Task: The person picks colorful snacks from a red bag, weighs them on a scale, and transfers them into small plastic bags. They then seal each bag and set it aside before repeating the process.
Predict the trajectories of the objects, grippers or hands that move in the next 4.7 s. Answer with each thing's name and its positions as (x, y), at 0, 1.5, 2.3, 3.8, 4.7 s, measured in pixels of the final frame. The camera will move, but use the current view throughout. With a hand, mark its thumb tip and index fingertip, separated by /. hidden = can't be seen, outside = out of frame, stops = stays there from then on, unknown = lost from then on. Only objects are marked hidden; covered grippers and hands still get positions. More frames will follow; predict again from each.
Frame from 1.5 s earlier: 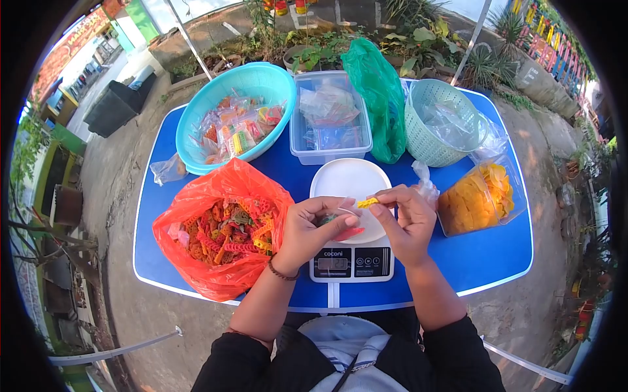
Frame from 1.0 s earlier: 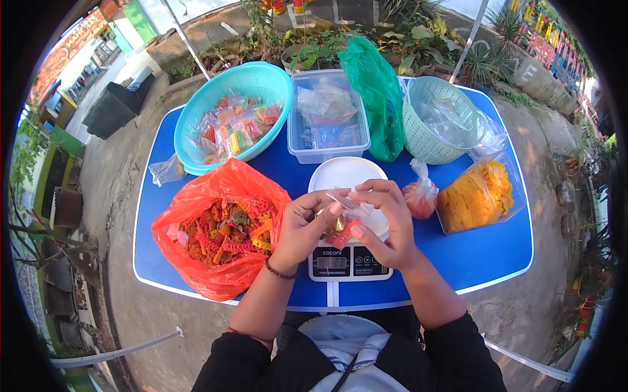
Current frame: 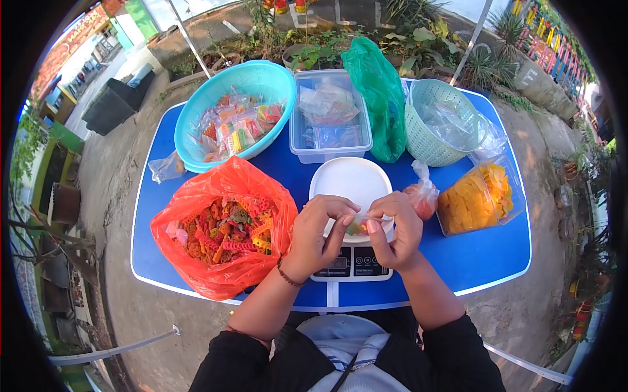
small clear zip bag of colorful snacks: (357, 224) (355, 227) (352, 232) (355, 217) (359, 182)
yellow lattice snack piece: (353, 228) hidden hidden (351, 229) (357, 193)
left hand: (349, 214)/(348, 211) (344, 217)/(344, 211) (356, 228)/(352, 222) (345, 219)/(342, 205) (345, 209)/(326, 177)
right hand: (372, 219)/(375, 217) (370, 220)/(371, 219) (364, 229)/(368, 225) (375, 210)/(380, 211) (369, 208)/(374, 197)

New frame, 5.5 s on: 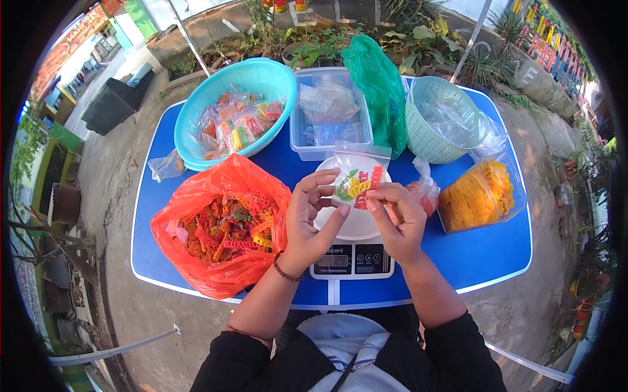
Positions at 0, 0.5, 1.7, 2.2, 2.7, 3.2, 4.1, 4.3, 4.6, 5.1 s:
small clear zip bag of colorful snacks: (359, 177) (354, 172) (237, 134) stops
left hand: (347, 210)/(330, 178) (345, 207)/(342, 182) (220, 168)/(221, 150) (329, 209)/(339, 185) (346, 222)/(346, 198) (324, 219)/(324, 201) (235, 280)/(212, 246) (223, 268)/(206, 244) (216, 264)/(207, 248) (212, 255)/(201, 242)
right hand: (370, 203)/(368, 194) (363, 204)/(365, 187) (251, 160)/(236, 143) (351, 209)/(345, 191) (366, 220)/(365, 205) (345, 236)/(339, 229) (250, 248)/(235, 231) (245, 249)/(229, 236) (251, 234)/(236, 225) (235, 248)/(223, 239)

